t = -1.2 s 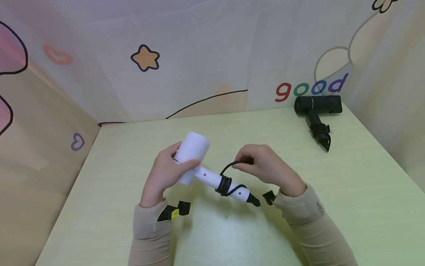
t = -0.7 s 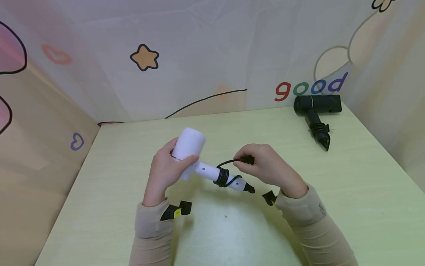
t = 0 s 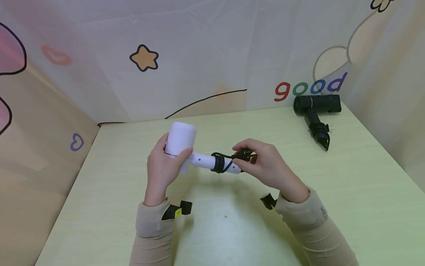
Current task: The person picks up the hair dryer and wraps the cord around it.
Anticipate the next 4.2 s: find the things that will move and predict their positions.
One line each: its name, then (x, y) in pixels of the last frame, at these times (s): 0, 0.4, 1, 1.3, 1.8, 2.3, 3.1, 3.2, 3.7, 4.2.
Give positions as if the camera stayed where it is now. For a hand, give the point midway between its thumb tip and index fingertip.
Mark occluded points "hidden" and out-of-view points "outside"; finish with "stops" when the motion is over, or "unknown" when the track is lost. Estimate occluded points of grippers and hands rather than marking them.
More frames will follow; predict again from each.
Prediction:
white hair dryer with black cord: (199, 160) (197, 155) (188, 148) (188, 147) (185, 147) (184, 146) (194, 152) (196, 153) (208, 170) (232, 161)
left hand: (186, 141) (182, 138) (170, 135) (170, 134) (167, 134) (167, 135) (180, 138) (182, 139) (200, 145) (231, 138)
right hand: (235, 156) (227, 157) (218, 165) (215, 168) (208, 172) (207, 171) (213, 162) (214, 161) (222, 159) (235, 164)

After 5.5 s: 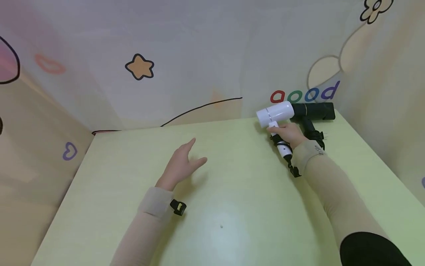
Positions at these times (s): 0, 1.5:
left hand: (204, 147) (198, 156)

